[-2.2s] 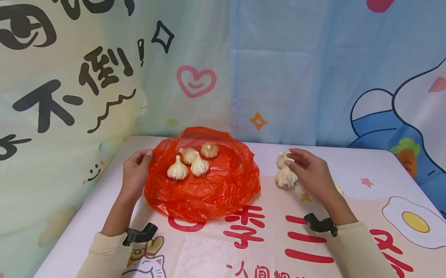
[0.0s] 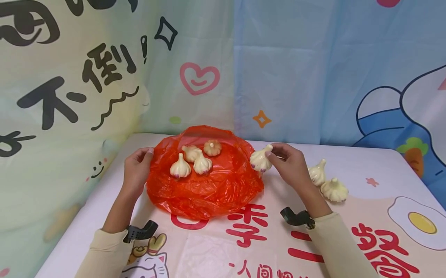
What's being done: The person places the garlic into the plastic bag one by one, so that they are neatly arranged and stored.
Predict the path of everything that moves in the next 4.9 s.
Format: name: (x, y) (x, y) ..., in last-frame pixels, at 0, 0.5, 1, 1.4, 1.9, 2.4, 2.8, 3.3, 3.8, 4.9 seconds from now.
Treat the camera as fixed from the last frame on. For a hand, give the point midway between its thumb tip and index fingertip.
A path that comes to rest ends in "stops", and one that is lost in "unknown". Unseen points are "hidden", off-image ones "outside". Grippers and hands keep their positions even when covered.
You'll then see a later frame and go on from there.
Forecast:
white garlic bulb: (261, 160) (251, 157) (234, 160) (218, 160) stops
right hand: (271, 149) (261, 147) (243, 150) (227, 150) (228, 149) (228, 152) (228, 150) (231, 150) (231, 151) (268, 152)

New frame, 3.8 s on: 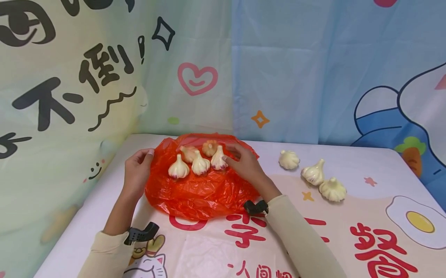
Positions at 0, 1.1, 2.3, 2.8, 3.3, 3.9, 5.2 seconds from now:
white garlic bulb: (289, 160) (289, 160) (285, 158) (283, 160) (281, 162) (277, 160) (231, 167)
right hand: (230, 151) (267, 152) (286, 153) (285, 155) (287, 153) (283, 147) (239, 155)

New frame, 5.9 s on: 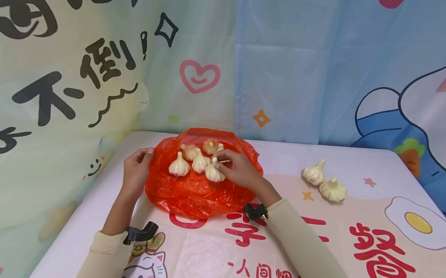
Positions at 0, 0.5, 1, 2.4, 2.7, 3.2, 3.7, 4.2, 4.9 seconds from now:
white garlic bulb: (215, 171) (203, 174) (194, 178) (188, 176) (183, 181) (186, 179) stops
right hand: (219, 162) (208, 165) (197, 168) (195, 167) (192, 171) (197, 166) (207, 163) (229, 170) (279, 169)

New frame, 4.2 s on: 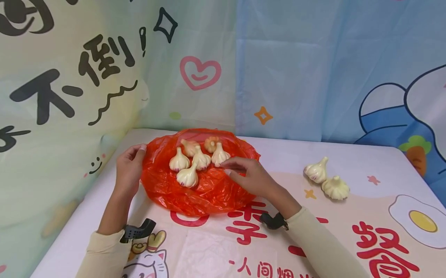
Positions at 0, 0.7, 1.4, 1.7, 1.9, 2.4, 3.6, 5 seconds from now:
white garlic bulb: (336, 188) (336, 188) (336, 188) (336, 188) (335, 188) (337, 187) (292, 177) (231, 163)
right hand: (229, 168) (281, 167) (335, 165) (336, 175) (336, 176) (341, 173) (299, 166) (235, 152)

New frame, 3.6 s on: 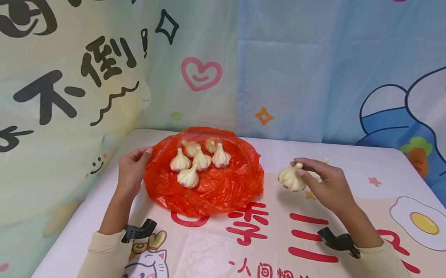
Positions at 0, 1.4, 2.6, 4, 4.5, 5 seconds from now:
white garlic bulb: (292, 178) (231, 164) (207, 175) stops
right hand: (299, 167) (235, 152) (210, 164) (229, 159) (249, 166) (281, 166)

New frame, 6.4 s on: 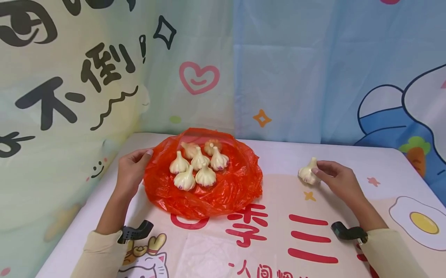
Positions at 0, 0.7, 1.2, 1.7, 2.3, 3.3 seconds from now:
white garlic bulb: (309, 174) (302, 178) (296, 174) (274, 166) (242, 164) (223, 171)
right hand: (318, 164) (309, 166) (305, 163) (282, 156) (251, 155) (229, 162)

